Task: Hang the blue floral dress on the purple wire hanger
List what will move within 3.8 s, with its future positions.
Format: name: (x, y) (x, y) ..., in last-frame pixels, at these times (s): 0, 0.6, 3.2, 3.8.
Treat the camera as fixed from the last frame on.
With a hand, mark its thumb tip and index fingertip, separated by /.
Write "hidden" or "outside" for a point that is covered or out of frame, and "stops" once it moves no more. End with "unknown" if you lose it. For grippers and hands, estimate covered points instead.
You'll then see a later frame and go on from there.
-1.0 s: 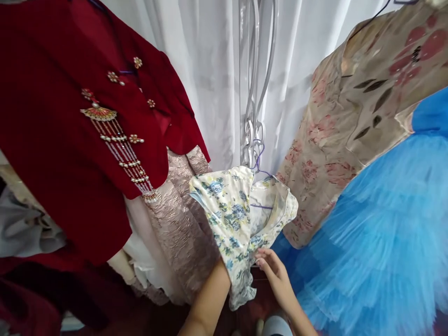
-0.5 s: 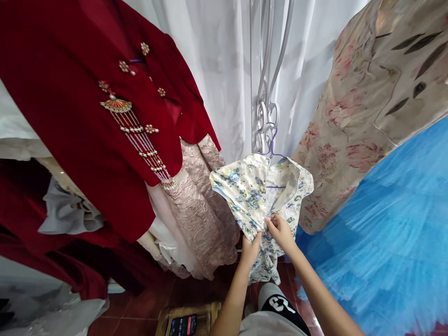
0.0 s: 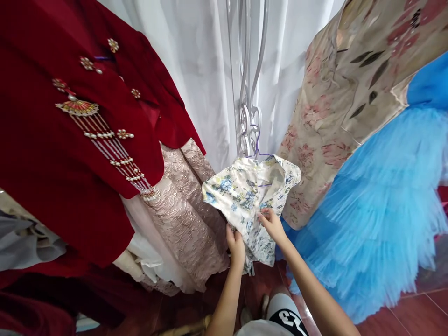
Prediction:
blue floral dress: (252, 203) (243, 208) (292, 253) (261, 207)
left hand: (238, 229)/(233, 220) (249, 235)/(245, 225) (262, 246)/(259, 251) (197, 206)/(203, 205)
right hand: (258, 213)/(261, 214) (252, 228)/(255, 237) (313, 201)/(309, 201) (276, 166)/(275, 169)

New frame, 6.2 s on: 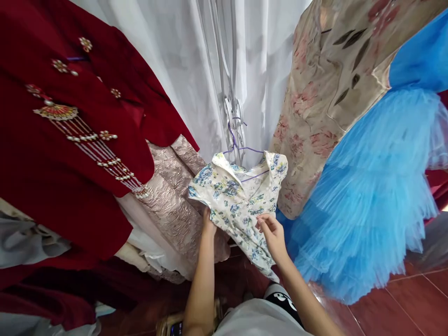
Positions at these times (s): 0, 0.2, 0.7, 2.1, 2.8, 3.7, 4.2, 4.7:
blue floral dress: (244, 205) (244, 195) (241, 192) (245, 198) (237, 199) (275, 244) (249, 213) (219, 184)
left hand: (210, 208)/(211, 203) (196, 223)/(200, 218) (241, 222)/(241, 215) (232, 167)/(239, 165) (173, 179)/(175, 180) (270, 253)/(273, 246) (207, 218)/(209, 219) (169, 131)/(174, 130)
right hand: (258, 218)/(256, 220) (252, 204)/(255, 203) (245, 206)/(249, 214) (241, 166)/(242, 170) (235, 209)/(235, 211) (275, 236)/(278, 234) (262, 168)/(260, 167) (254, 171)/(246, 171)

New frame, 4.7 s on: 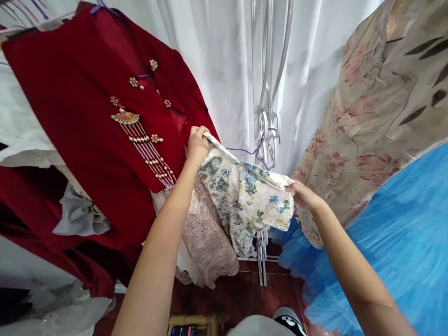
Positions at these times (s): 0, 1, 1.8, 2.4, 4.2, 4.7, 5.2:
blue floral dress: (244, 196) (289, 242) (244, 205) (280, 219) (266, 274) (268, 220) (256, 212)
purple wire hanger: (251, 157) (251, 157) (251, 157) (251, 157) hidden hidden (272, 173)
left hand: (204, 138)/(209, 137) (233, 223)/(235, 225) (205, 139)/(205, 141) (262, 221)/(259, 213) unknown
right hand: (284, 188)/(274, 186) (345, 203)/(332, 199) (280, 183)/(282, 181) (281, 182)/(287, 182) (271, 269)/(247, 266) (254, 297)/(246, 273) (276, 246)/(273, 242)

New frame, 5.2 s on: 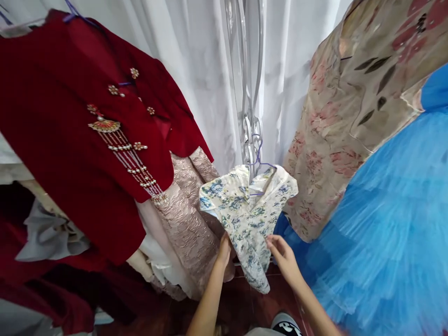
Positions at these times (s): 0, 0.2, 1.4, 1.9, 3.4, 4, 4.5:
blue floral dress: (248, 213) (255, 209) (258, 207) (261, 209) (251, 206) (249, 214) (252, 238)
left hand: (231, 231)/(235, 232) (226, 263)/(229, 268) (251, 224)/(251, 214) (261, 236)/(262, 239) (223, 160)/(224, 168) (184, 170)/(189, 175) (227, 200)/(229, 207)
right hand: (268, 243)/(266, 240) (258, 219)/(262, 218) (256, 219)/(258, 223) (262, 210)/(263, 221) (250, 214)/(256, 222) (255, 235)/(257, 241) (256, 248)/(256, 249)

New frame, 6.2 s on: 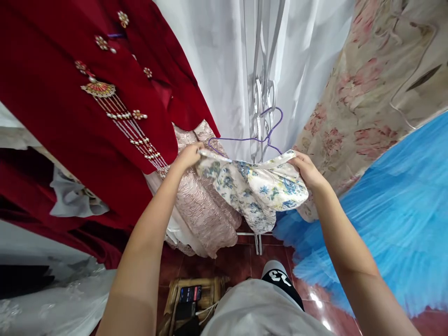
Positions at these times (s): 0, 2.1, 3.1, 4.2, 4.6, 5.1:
blue floral dress: (255, 187) (269, 197) (262, 191) (257, 194) (257, 192) (244, 187)
right hand: (285, 161)/(287, 162) (274, 218)/(271, 219) (257, 194)/(261, 206) (257, 155)/(257, 164) (254, 159)/(257, 168) (246, 193)/(248, 200)

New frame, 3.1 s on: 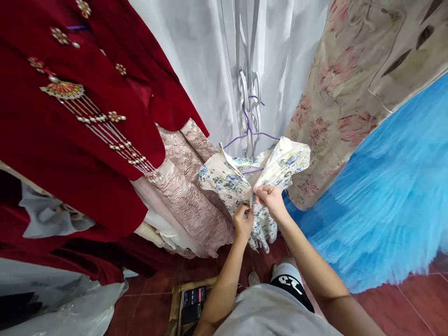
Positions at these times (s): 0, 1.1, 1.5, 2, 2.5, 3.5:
blue floral dress: (256, 185) (251, 189) (251, 187) (238, 183) (238, 231) (246, 201)
left hand: (252, 208)/(252, 214) (240, 154)/(245, 147) (240, 144)/(246, 147) (181, 138)/(183, 140) (234, 200)/(238, 201) (206, 204)/(208, 205)
right hand: (251, 188)/(256, 200) (247, 149)/(248, 158) (245, 154)/(249, 163) (240, 189)/(243, 196) (233, 219)/(237, 217) (257, 155)/(265, 163)

